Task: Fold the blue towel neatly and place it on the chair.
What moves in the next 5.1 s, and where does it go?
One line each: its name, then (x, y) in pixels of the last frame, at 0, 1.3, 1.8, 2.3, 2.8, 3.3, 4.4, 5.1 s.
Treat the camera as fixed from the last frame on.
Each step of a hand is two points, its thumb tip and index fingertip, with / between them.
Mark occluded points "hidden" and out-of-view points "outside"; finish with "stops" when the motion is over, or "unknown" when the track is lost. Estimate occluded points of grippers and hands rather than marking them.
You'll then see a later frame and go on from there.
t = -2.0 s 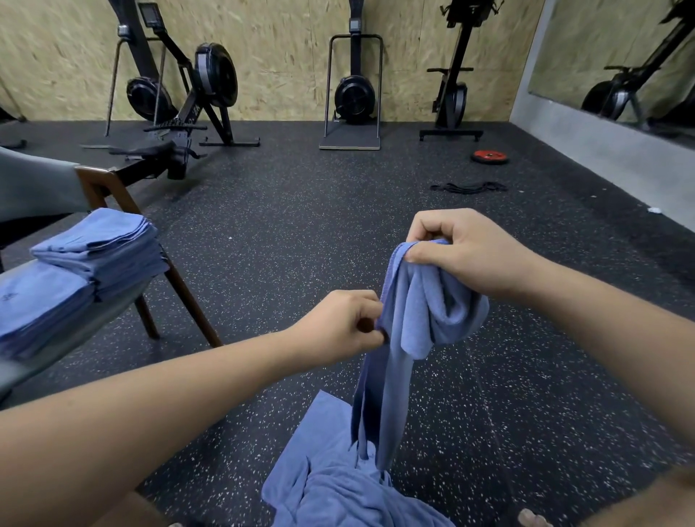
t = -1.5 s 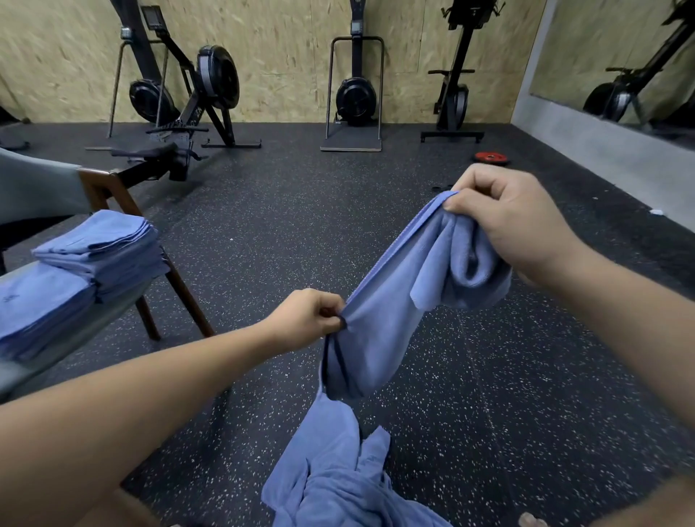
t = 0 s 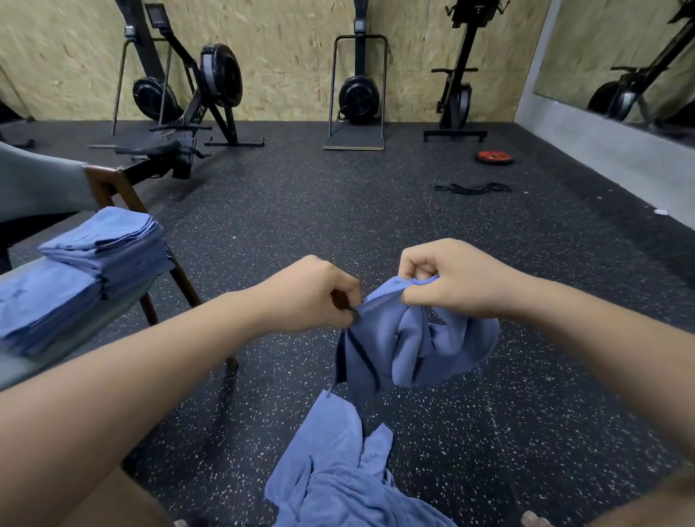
blue towel: (407, 339) (433, 283) (429, 281) (368, 358) (370, 345) (355, 359) (392, 319) (403, 350)
left hand: (352, 320)/(354, 313) (320, 281)/(316, 284) (312, 246)/(305, 252) (317, 264)/(312, 254) (341, 275)/(335, 259) (371, 290)/(359, 276) (349, 274)/(341, 263) (404, 289)/(365, 282)
right hand: (412, 295)/(417, 294) (450, 242)/(459, 245) (445, 250)/(455, 248) (414, 278)/(416, 271) (397, 275)/(391, 268) (385, 295)/(375, 277) (413, 245)/(425, 247) (396, 252)/(407, 251)

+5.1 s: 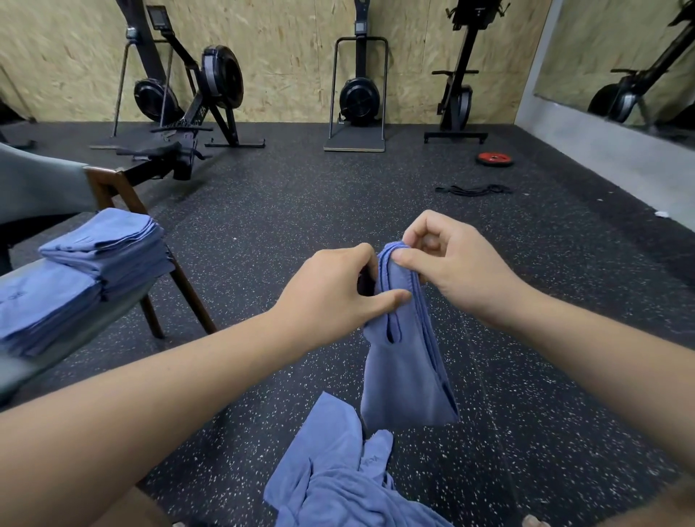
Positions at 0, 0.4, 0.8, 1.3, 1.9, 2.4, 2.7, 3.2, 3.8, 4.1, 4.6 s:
blue towel: (404, 353) (399, 332) (382, 305) (342, 345) (402, 354) (403, 293) (414, 265) (388, 255) (380, 240) (380, 244) (387, 298)
left hand: (405, 292)/(366, 284) (355, 285)/(342, 293) (340, 262)/(340, 262) (356, 286)/(361, 268) (388, 295)/(366, 290) (360, 324)/(343, 325) (316, 312)/(299, 312) (292, 251)/(270, 266) (262, 193)/(258, 191) (269, 207)/(258, 175) (337, 234)/(324, 225)
right hand: (397, 255)/(408, 253) (408, 255)/(420, 252) (419, 247)/(429, 246) (392, 313)/(376, 282) (382, 283)/(387, 282) (424, 209)/(427, 213) (463, 186)/(462, 194) (479, 200)/(482, 209) (490, 190)/(496, 204) (486, 190)/(494, 202) (427, 223)/(436, 236)

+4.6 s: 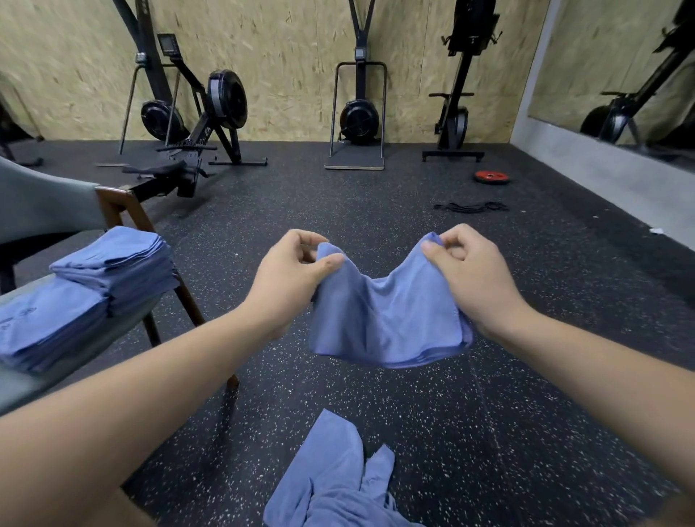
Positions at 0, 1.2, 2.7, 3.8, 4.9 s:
blue towel: (389, 315) (354, 322) (367, 367) (144, 318) (67, 311)
left hand: (341, 253)/(327, 245) (350, 274)/(358, 258) (371, 314)/(359, 287) (107, 286)/(100, 284) (22, 275)/(25, 263)
right hand: (426, 243)/(435, 255) (376, 304)/(387, 248) (361, 328)/(362, 290) (124, 273)/(136, 265) (103, 299)/(114, 288)

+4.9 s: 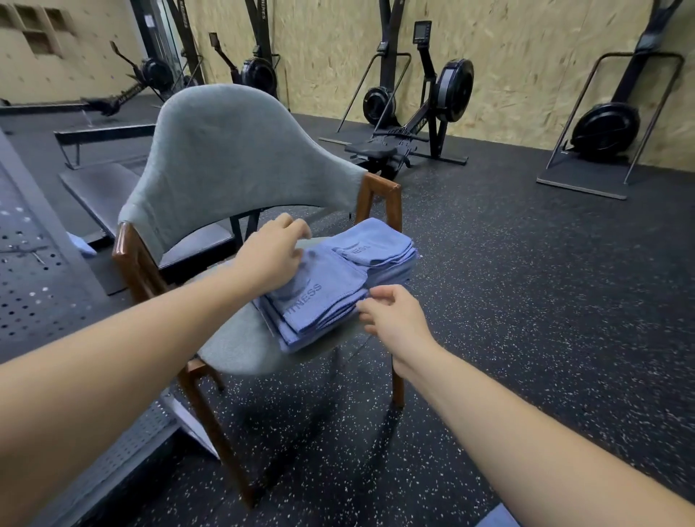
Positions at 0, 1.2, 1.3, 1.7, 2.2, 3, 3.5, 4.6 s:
left hand: (300, 251)/(304, 239) outside outside outside outside outside outside outside
right hand: (360, 304)/(370, 293) outside outside outside outside outside outside outside

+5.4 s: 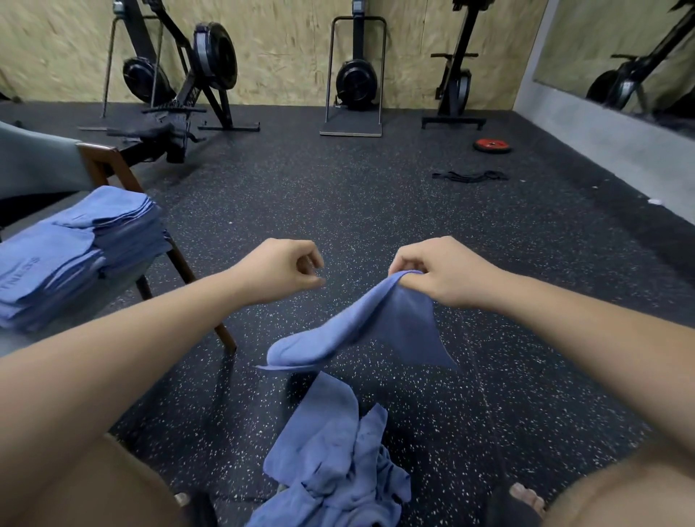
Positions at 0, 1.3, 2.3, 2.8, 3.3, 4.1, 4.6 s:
blue towel: (369, 324) (381, 353) (369, 325) (365, 310) (369, 329) (380, 321) (370, 332)
left hand: (324, 284)/(320, 272) (368, 280)/(364, 276) (292, 217)/(290, 225) (297, 205)/(293, 218) (352, 227)/(348, 242) (379, 246)/(386, 240) (364, 252)/(371, 251)
right hand: (405, 279)/(396, 285) (378, 273)/(384, 274) (445, 266)/(453, 268) (431, 250)/(428, 237) (402, 264)/(392, 260) (387, 239)/(406, 256) (385, 292)/(409, 291)

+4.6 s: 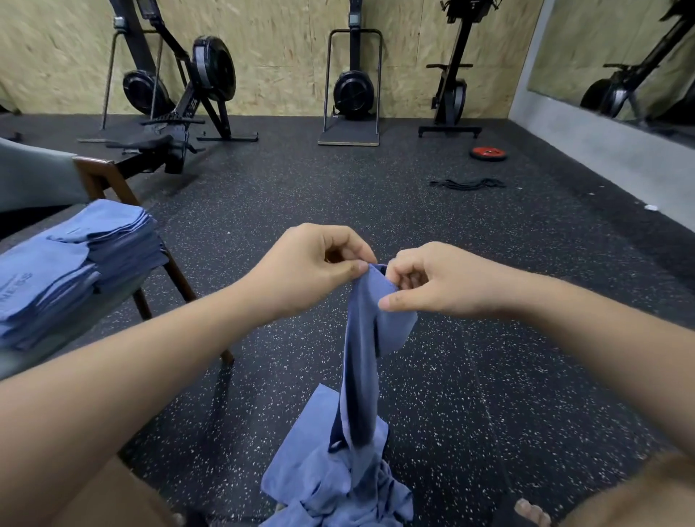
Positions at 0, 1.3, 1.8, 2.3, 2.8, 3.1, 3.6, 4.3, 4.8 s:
blue towel: (367, 348) (366, 335) (392, 333) (410, 293) (404, 278) (402, 272) (377, 326) (386, 296) (393, 280)
left hand: (360, 266)/(368, 265) (361, 261)/(359, 264) (379, 263)/(369, 267) (402, 280)/(385, 270) (347, 291)/(339, 287) (317, 289)/(315, 284) (367, 283)/(367, 285) (316, 300)/(323, 283) (296, 277)/(301, 267)
right hand: (382, 307)/(407, 306) (380, 295)/(377, 259) (384, 250)/(394, 258) (424, 199)/(428, 210) (473, 162)/(472, 175) (483, 163)/(484, 176) (378, 286)/(382, 274) (418, 258)/(427, 259) (450, 241)/(456, 245)

